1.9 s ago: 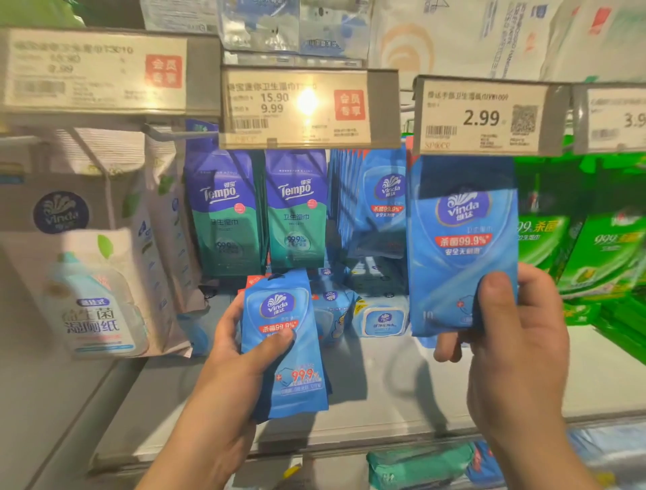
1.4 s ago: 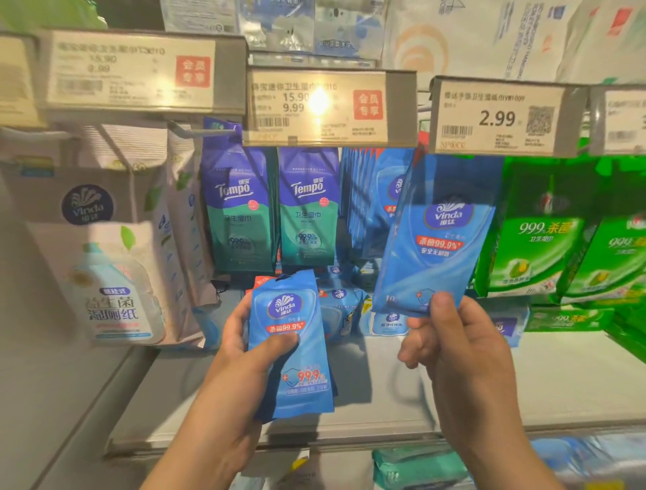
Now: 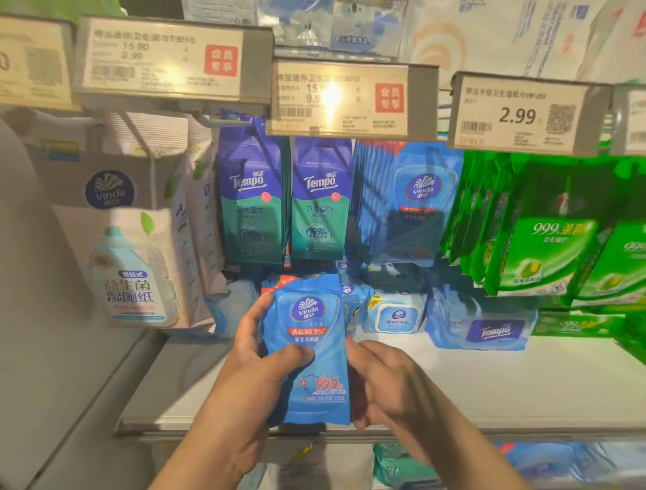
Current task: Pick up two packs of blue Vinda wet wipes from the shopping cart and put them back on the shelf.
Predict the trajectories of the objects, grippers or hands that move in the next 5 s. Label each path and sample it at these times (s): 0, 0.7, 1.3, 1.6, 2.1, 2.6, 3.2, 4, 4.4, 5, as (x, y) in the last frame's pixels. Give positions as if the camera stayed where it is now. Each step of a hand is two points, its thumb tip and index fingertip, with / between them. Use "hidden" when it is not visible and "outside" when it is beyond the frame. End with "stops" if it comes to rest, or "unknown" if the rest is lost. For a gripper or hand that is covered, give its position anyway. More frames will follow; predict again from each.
small blue Vinda wipes pouch: (308, 351) (333, 345) (414, 317) (478, 276) (495, 234) (435, 219) (433, 199) stops
small blue Vinda wipes pouch: hidden (281, 333) (310, 336) (316, 336) (315, 337) (306, 340) (304, 337) (351, 311) (418, 289) (475, 248)
left hand: (313, 354)/(287, 292) (348, 360)/(288, 292) (319, 333)/(295, 281) (326, 336)/(303, 280) (322, 338)/(301, 283) (313, 337)/(290, 285) (306, 336)/(285, 279) (351, 324)/(314, 239) (397, 359)/(402, 336) (449, 310)/(456, 319)
right hand: (335, 339)/(341, 378) (347, 358)/(336, 366) (433, 334)/(422, 354) (504, 322)/(460, 309) (510, 284)/(484, 291) (444, 272)/(428, 287) (434, 279)/(417, 297) (382, 355)/(365, 361) (440, 337)/(427, 361) (509, 322)/(483, 332)

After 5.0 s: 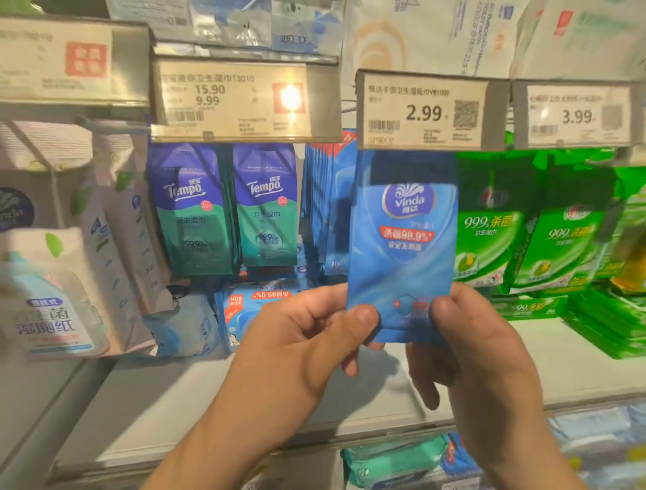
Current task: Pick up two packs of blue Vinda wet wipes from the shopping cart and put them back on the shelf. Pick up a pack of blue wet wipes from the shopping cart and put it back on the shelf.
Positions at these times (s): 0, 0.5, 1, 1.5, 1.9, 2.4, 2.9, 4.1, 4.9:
small blue Vinda wipes pouch: (402, 248) (382, 231) (365, 212) (365, 212) hidden hidden hidden hidden hidden
left hand: (376, 314)/(389, 321) (359, 285)/(368, 329) (324, 315)/(322, 328) outside/(107, 463) outside unknown
right hand: (432, 321)/(414, 332) (404, 283)/(385, 327) (356, 324)/(344, 351) (250, 423)/(252, 399) outside unknown

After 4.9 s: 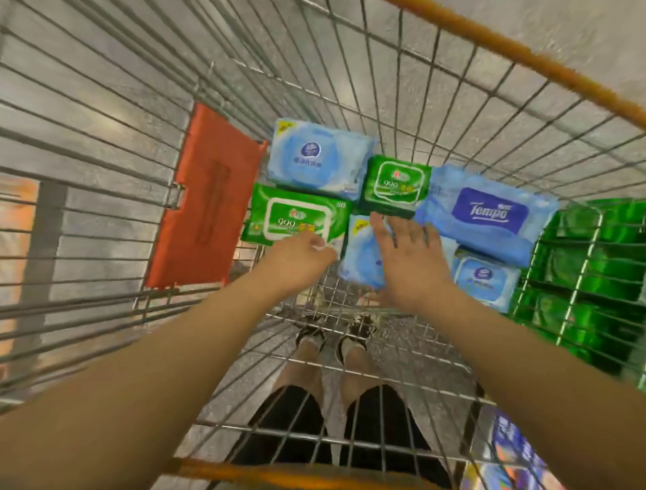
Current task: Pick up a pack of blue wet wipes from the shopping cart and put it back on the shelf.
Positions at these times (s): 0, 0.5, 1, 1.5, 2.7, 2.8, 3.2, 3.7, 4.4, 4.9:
light blue Vinda wet wipes pack: (378, 253) (376, 302) (334, 203) (316, 161) (318, 197) (320, 197) (346, 214) hidden hidden hidden
light blue Vinda wet wipes pack: (317, 159) (317, 159) (317, 159) hidden hidden hidden hidden outside hidden hidden
left hand: (336, 247)/(324, 241) (376, 303)/(371, 276) (315, 209)/(316, 189) (304, 120)/(300, 129) (297, 182)/(294, 178) (296, 187)/(286, 179) (312, 195)/(318, 193) unknown
right hand: (366, 291)/(378, 209) (373, 345)/(381, 265) (367, 182)/(402, 167) (320, 138)/(349, 149) (340, 175)/(351, 181) (346, 174)/(351, 178) (372, 200)/(375, 190) unknown

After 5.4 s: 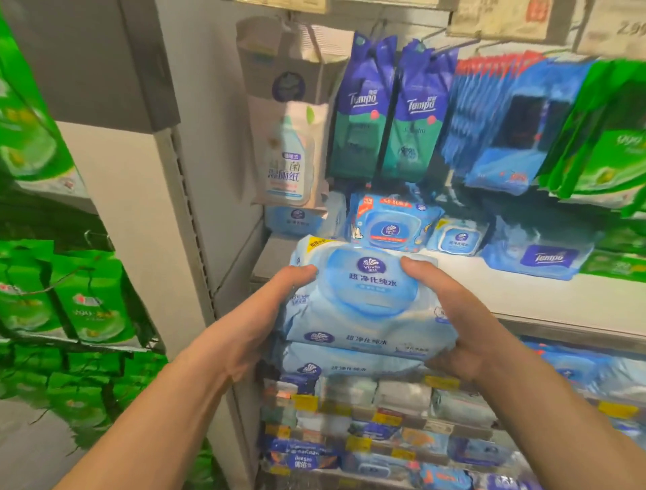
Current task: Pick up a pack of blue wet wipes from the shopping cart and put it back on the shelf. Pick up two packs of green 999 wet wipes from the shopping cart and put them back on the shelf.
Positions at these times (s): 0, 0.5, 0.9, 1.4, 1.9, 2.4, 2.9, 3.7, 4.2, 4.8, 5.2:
light blue Vinda wet wipes pack: (367, 296) (333, 251) (331, 252) (320, 249) (311, 248) (295, 244) (294, 250) (294, 250) (294, 250) hidden hidden
light blue Vinda wet wipes pack: (351, 362) (332, 269) (321, 213) (332, 215) (335, 218) (324, 209) (314, 212) (314, 212) (314, 212) hidden hidden
left hand: (313, 280)/(330, 280) (313, 255)/(316, 228) (312, 269)/(315, 230) (300, 261)/(298, 220) (298, 260)/(264, 211) (295, 253)/(265, 244) (311, 287)/(290, 248) outside/(287, 427) outside unknown
right hand: (401, 262)/(372, 263) (357, 233)/(342, 224) (348, 253)/(356, 220) (330, 262)/(355, 210) (321, 278)/(341, 227) (305, 277)/(331, 223) (336, 283)/(352, 274) (423, 448)/(419, 383) outside unknown

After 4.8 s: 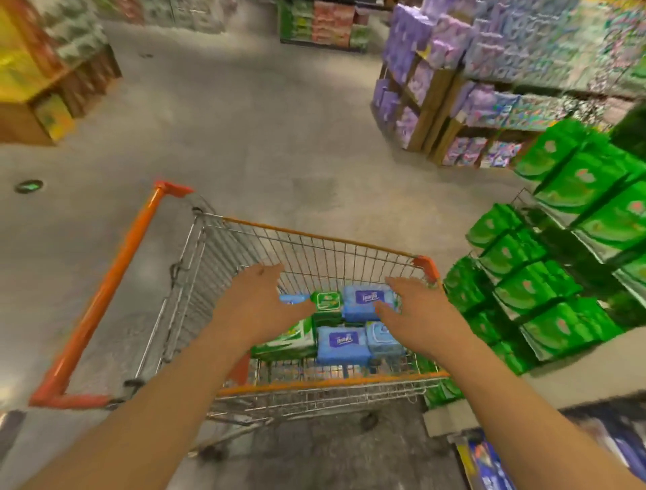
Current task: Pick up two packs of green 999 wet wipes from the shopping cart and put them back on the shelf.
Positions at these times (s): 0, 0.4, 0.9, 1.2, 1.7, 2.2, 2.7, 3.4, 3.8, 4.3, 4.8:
stack of two green 999 wet wipes packs: (287, 340) (287, 340) (287, 340) (287, 340) (287, 340) (283, 337) (284, 346) (283, 344) (291, 327) (328, 299) (392, 309)
left hand: (317, 303)/(281, 259) (301, 275)/(264, 250) (283, 293)/(259, 288) (273, 321)/(271, 333) (273, 329)/(282, 342) (267, 330)/(279, 340) (265, 336)/(282, 343) (266, 335)/(285, 336) (278, 314)/(297, 316) (316, 281)/(332, 286) (394, 272)/(416, 282)
right hand: (376, 301)/(387, 275) (342, 271)/(346, 254) (323, 286)/(329, 281) (314, 317)/(322, 320) (301, 321)/(314, 326) (295, 317)/(312, 321) (295, 331)/(312, 333) (281, 329)/(282, 337) (292, 318)/(291, 322) (327, 289)/(329, 288) (401, 310)/(410, 303)

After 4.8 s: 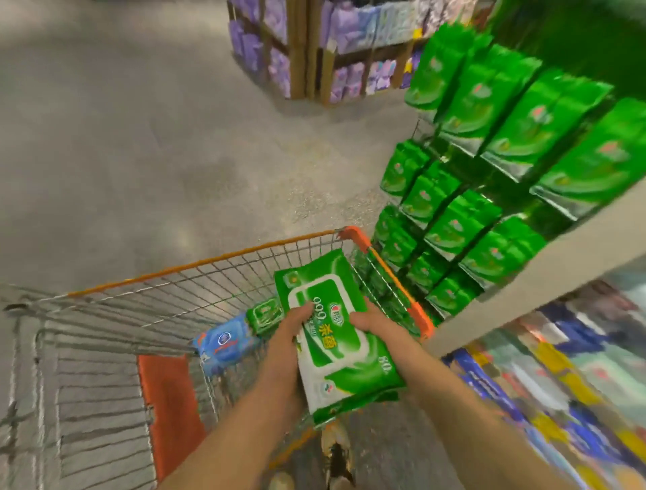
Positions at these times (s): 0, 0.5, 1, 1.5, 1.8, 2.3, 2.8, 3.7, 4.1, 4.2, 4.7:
stack of two green 999 wet wipes packs: (336, 333) outside hidden hidden hidden hidden hidden hidden hidden hidden hidden
left hand: (320, 305)/(352, 304) outside unknown
right hand: (346, 316)/(353, 297) outside unknown

